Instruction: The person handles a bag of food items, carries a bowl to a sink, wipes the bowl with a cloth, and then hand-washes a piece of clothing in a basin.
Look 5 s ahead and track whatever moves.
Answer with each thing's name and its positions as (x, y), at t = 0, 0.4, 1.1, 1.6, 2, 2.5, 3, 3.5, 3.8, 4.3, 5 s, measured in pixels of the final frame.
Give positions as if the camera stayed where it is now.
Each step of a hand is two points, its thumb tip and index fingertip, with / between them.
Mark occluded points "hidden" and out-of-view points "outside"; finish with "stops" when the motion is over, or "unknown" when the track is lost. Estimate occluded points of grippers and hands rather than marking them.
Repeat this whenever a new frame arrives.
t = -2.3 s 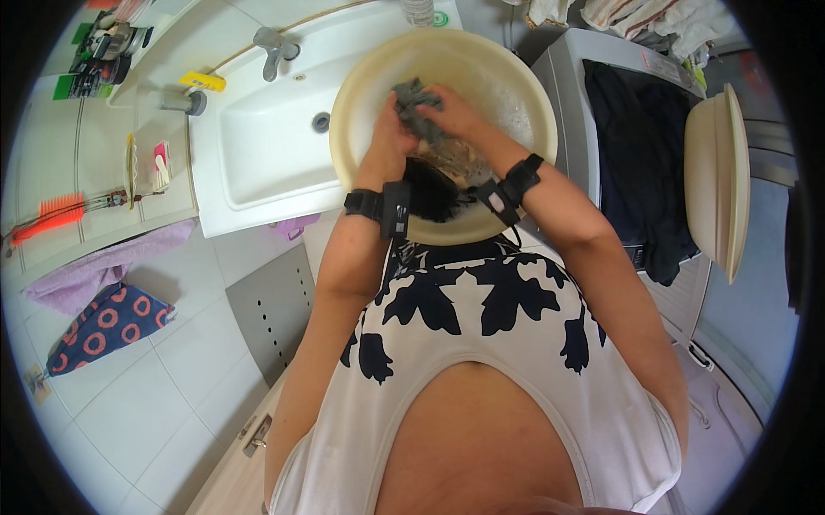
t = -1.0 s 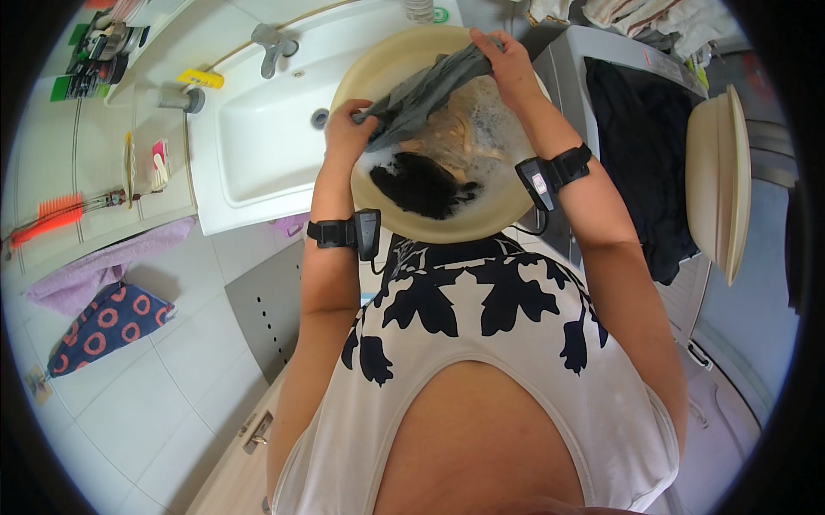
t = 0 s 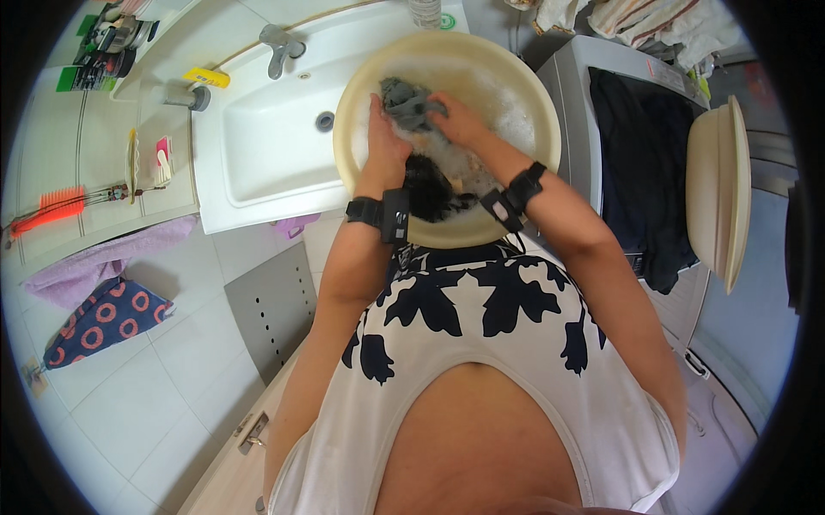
grey-green garment: (409, 104) (420, 121) (414, 135) (437, 102) (403, 130) (424, 126) (428, 91) (419, 133) (404, 130) (400, 122) (417, 109)
left hand: (372, 97)/(397, 91) (410, 104)/(426, 101) (399, 102)/(414, 102) (392, 115)/(388, 93) (399, 120)/(400, 112) (400, 114)/(394, 111) (390, 113)/(369, 110) (385, 100)/(400, 99) (396, 102)/(404, 99) (382, 108)/(404, 103) (375, 108)/(389, 107)
right hand: (425, 112)/(433, 100) (403, 110)/(418, 104) (399, 119)/(411, 113) (464, 60)/(474, 62) (388, 131)/(393, 123) (431, 95)/(441, 90) (449, 31)/(438, 40) (410, 125)/(411, 108) (395, 113)/(409, 103) (382, 133)/(390, 123) (425, 118)/(432, 93)

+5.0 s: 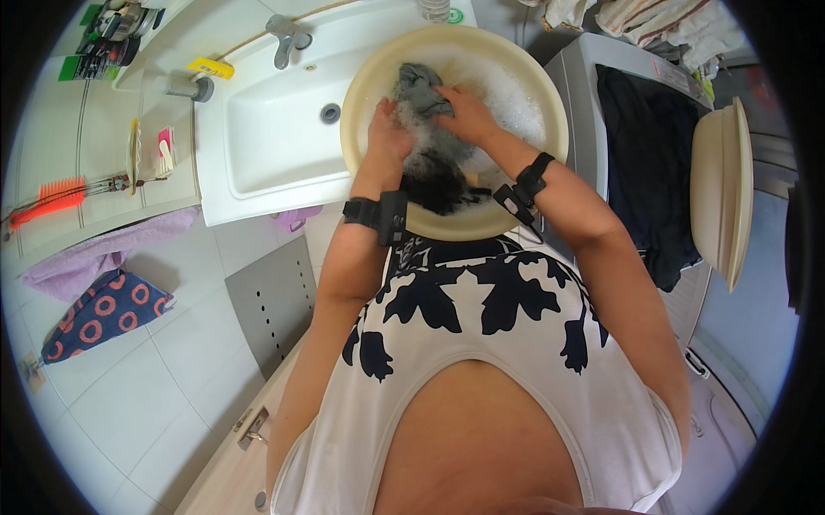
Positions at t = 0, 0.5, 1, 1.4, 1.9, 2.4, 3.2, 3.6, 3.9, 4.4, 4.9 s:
grey-green garment: (423, 100) (426, 109) (416, 96) (427, 107) (402, 110) (401, 109) (445, 82) (429, 96) (413, 105) (413, 119) (416, 100)
left hand: (380, 99)/(395, 99) (401, 85)/(420, 78) (391, 83)/(414, 78) (402, 84)/(424, 82) (402, 98)/(413, 93) (384, 90)/(404, 85) (400, 105)/(401, 103) (398, 81)/(418, 78) (408, 88)/(431, 82) (385, 94)/(410, 90) (389, 92)/(410, 87)
right hand: (431, 109)/(439, 85) (418, 92)/(430, 75) (431, 107)/(425, 91) (424, 84)/(428, 78) (386, 111)/(398, 107) (402, 124)/(406, 106) (457, 34)/(455, 35) (410, 107)/(411, 95) (404, 96)/(417, 87) (406, 114)/(418, 95) (420, 101)/(432, 83)

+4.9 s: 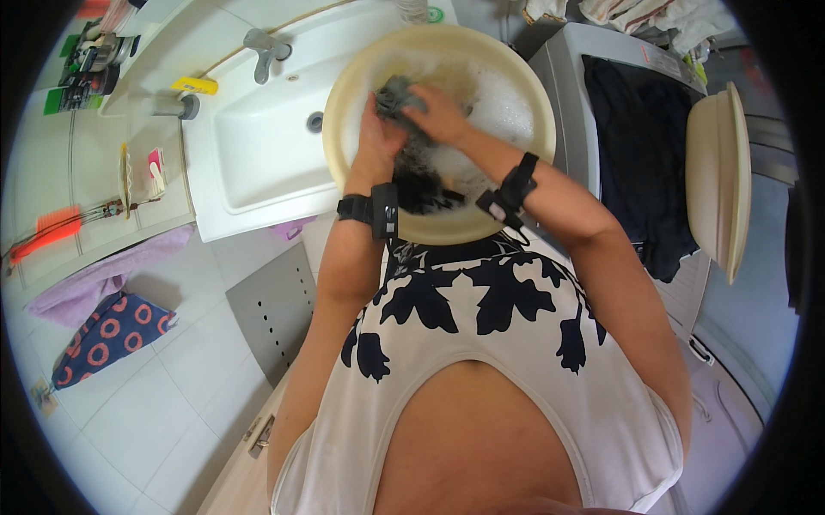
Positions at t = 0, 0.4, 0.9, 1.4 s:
grey-green garment: (400, 103) (414, 104) (418, 120) (387, 114)
left hand: (372, 97)/(394, 89) (382, 90)/(408, 86) (390, 93)/(412, 93) (376, 101)/(387, 99)
right hand: (403, 104)/(415, 85) (417, 74)/(434, 61) (411, 81)/(421, 78) (376, 129)/(387, 109)

